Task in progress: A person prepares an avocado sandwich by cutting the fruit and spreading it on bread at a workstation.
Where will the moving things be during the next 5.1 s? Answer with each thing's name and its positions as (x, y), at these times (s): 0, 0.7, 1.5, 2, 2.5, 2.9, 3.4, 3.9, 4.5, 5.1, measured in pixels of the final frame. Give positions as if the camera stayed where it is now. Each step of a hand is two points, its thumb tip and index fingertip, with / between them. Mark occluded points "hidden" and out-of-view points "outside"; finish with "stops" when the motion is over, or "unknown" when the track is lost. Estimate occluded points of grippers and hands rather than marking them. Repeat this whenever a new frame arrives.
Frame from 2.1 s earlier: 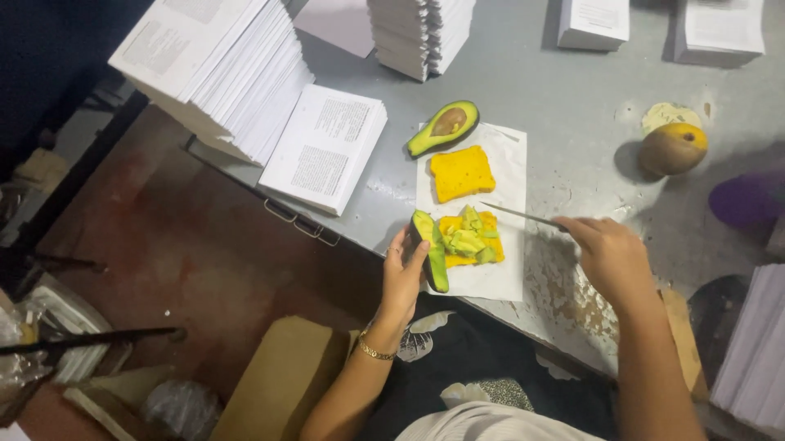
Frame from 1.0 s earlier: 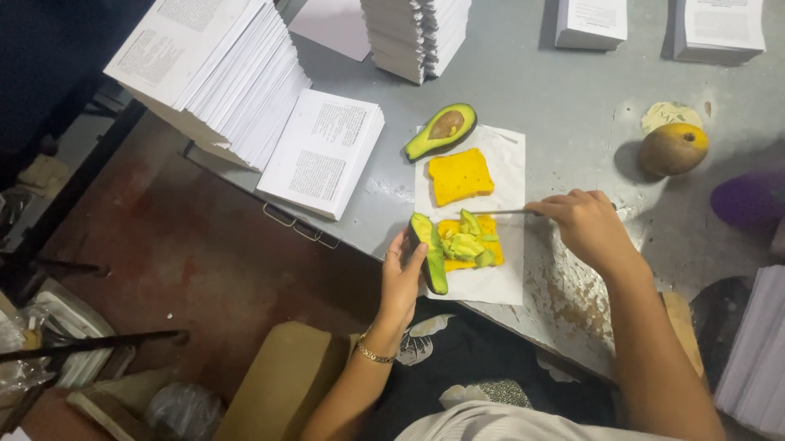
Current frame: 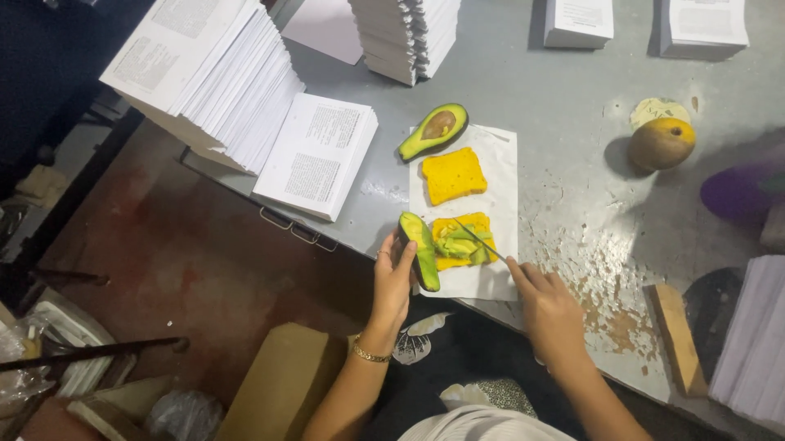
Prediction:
kitchen knife with dark handle: (500, 257) (500, 258) (498, 253) (493, 253) (484, 267) (477, 273) (478, 273) (463, 284) (477, 274) (483, 263)
avocado half without pit: (421, 250) (418, 251) (418, 253) (419, 259) (417, 259) (416, 260) (418, 268) (407, 270) (421, 273) (418, 270)
left hand: (413, 242)/(404, 226) (409, 243)/(400, 227) (409, 245)/(401, 228) (412, 250)/(398, 236) (405, 253)/(400, 236) (401, 256)/(399, 240) (402, 261)/(402, 245) (392, 263)/(395, 249) (408, 267)/(410, 251) (403, 265)/(405, 250)
right hand: (529, 293)/(513, 260) (524, 295)/(512, 261) (530, 296)/(509, 258) (520, 289)/(500, 265) (509, 321)/(491, 278) (500, 323)/(484, 280) (499, 322)/(486, 282) (489, 334)/(470, 290) (496, 324)/(482, 281) (503, 317)/(491, 273)

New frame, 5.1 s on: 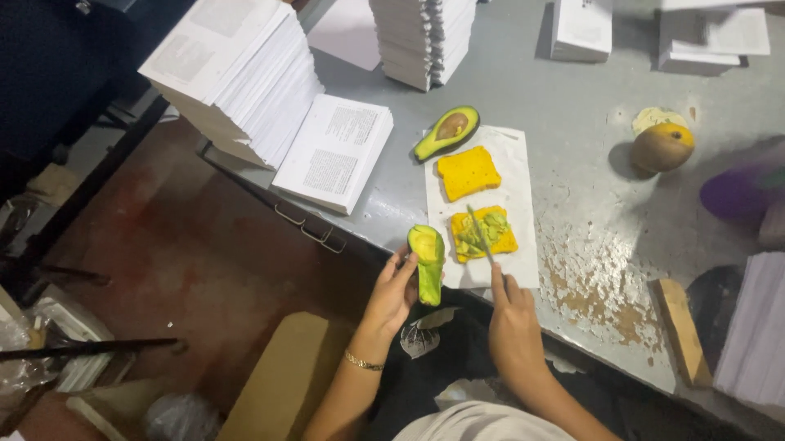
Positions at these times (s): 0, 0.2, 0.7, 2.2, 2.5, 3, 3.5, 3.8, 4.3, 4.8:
kitchen knife with dark handle: (491, 258) (491, 261) (503, 254) (514, 256) (519, 256) (513, 268) (510, 257) (503, 260) (526, 268) (547, 222)
avocado half without pit: (428, 262) (427, 262) (426, 260) (433, 260) (438, 262) (442, 269) (445, 265) (436, 263) (464, 243) (460, 243)
left hand: (414, 256)/(415, 244) (412, 254)/(413, 242) (412, 254)/(413, 241) (421, 253)/(421, 240) (425, 255)/(425, 242) (429, 261)/(432, 252) (431, 258)/(433, 247) (422, 257)/(425, 246) (444, 233)/(455, 222) (455, 223)/(465, 223)
right hand: (509, 311)/(498, 267) (510, 310)/(496, 267) (521, 306)/(505, 257) (533, 303)/(522, 257) (539, 308)/(525, 260) (530, 326)/(513, 279) (525, 287)/(519, 261) (519, 287)/(514, 270) (547, 307)/(544, 276) (549, 260)/(554, 231)

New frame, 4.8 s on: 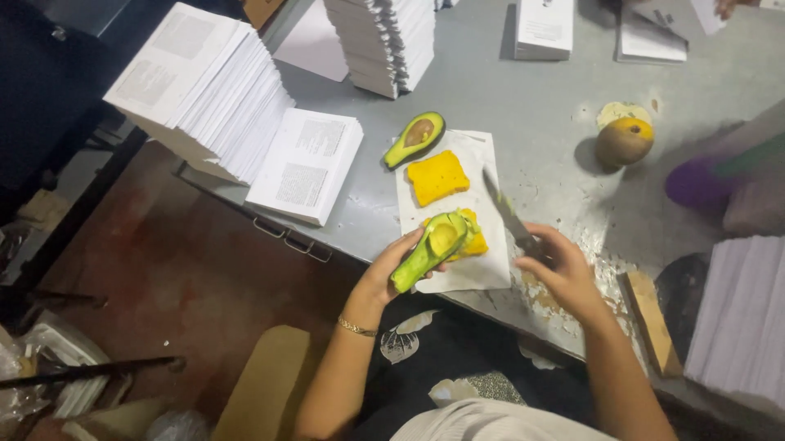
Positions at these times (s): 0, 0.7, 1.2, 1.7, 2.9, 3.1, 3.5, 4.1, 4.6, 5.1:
kitchen knife with dark handle: (513, 223) (499, 205) (484, 233) (481, 248) (484, 255) (472, 261) (476, 255) (467, 260) (474, 251) (470, 253)
avocado half without pit: (432, 249) (439, 232) (426, 217) (432, 205) stops
left hand: (425, 229)/(437, 228) (427, 244)/(434, 240) (413, 222)/(423, 208) (420, 209)/(426, 193) (421, 206)/(437, 193) (424, 207)/(441, 192) (423, 206)/(440, 188) (427, 207)/(447, 191) (426, 208)/(446, 191) (423, 209)/(437, 197)
right hand: (516, 261)/(520, 231) (463, 253)/(490, 216) (496, 268)/(496, 242) (504, 285)/(488, 254) (508, 299)/(496, 266) (496, 303)/(477, 263) (501, 300)/(481, 261) stops

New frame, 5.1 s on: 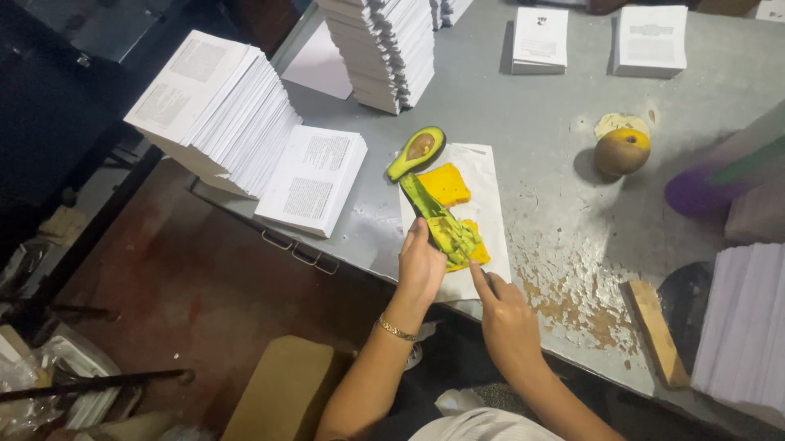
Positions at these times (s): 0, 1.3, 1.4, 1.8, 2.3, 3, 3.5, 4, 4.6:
kitchen knife with dark handle: (469, 260) (485, 241) (487, 244) (487, 256) (478, 270) (466, 277) (458, 282) (460, 285) (467, 284)
avocado half without pit: (430, 214) (439, 213) (439, 213) (438, 212) (433, 210) (436, 207) (443, 212) (448, 214) (445, 209)
left hand: (421, 217)/(436, 206) (432, 221)/(434, 204) (432, 221)/(433, 204) (430, 217)/(435, 203) (423, 211)/(429, 204) (425, 211)/(433, 201) (435, 217)/(434, 203) (444, 222)/(442, 203) (442, 215)/(438, 197)
right hand: (497, 302)/(474, 264) (517, 274)/(490, 246) (515, 274)/(490, 249) (511, 281)/(493, 268) (497, 296)/(487, 272) (486, 300)/(476, 278) (476, 308)/(462, 285) (478, 310)/(463, 291) (487, 312)/(470, 293)

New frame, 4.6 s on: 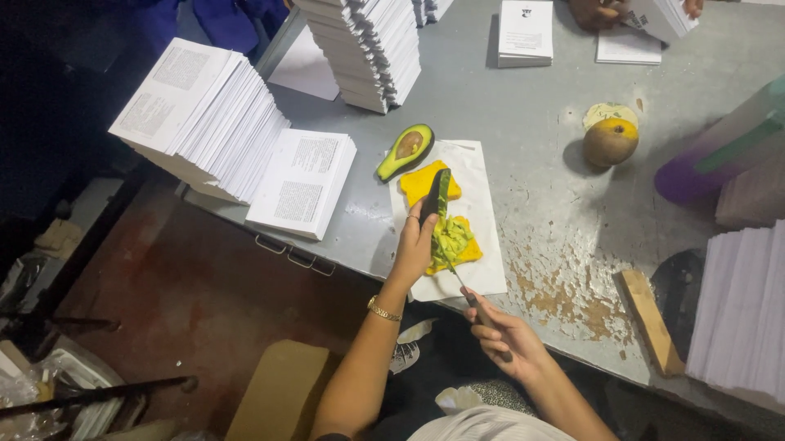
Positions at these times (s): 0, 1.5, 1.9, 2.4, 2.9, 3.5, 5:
kitchen knife with dark handle: (461, 283) (483, 254) (482, 260) (484, 254) (465, 268) (464, 272) (488, 278)
avocado half without pit: (435, 208) (385, 217) (386, 216) (403, 216) (418, 217) (417, 221) (400, 229)
left hand: (432, 215)/(428, 197) (369, 217)/(384, 204) (372, 220)/(388, 206) (390, 223)/(397, 209) (413, 227)/(409, 209) (417, 231)/(408, 212) (390, 229)/(390, 219)
right hand: (482, 310)/(465, 291) (512, 275)/(489, 258) (515, 290)/(491, 260) (514, 288)/(500, 259) (481, 307)/(474, 276) (490, 313)/(468, 278) (508, 315)/(495, 284)

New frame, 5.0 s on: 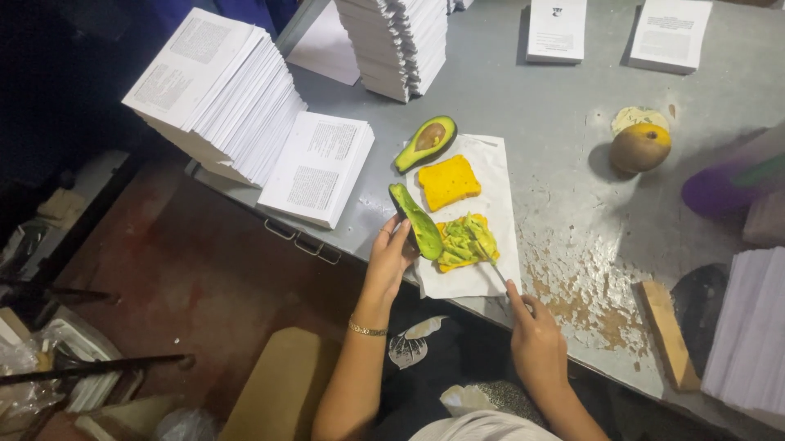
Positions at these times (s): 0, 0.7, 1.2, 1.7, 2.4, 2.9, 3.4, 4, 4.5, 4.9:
kitchen knife with dark handle: (502, 278) (498, 278) (498, 277) (494, 276) (492, 282) (491, 265) (474, 257) (499, 275) (476, 257) (496, 293)
avocado half without pit: (417, 223) (410, 224) (410, 227) (406, 225) (401, 227) (401, 228) (398, 234) (399, 232) (393, 235) (409, 231)
left hand: (408, 223)/(407, 212) (402, 226)/(400, 216) (401, 228)/(399, 216) (398, 228)/(396, 216) (392, 228)/(392, 217) (392, 230)/(390, 218) (387, 235)/(388, 223) (389, 234)/(390, 223) (383, 234)/(381, 224) (397, 233)/(402, 219)
right hand: (520, 317)/(509, 285) (520, 321)/(504, 284) (518, 321)/(505, 285) (508, 313)/(505, 282) (505, 310)/(504, 284) (503, 300)/(493, 269) (503, 299)/(477, 267) (530, 314)/(508, 281) (495, 286)/(489, 272) (518, 328)/(512, 307)

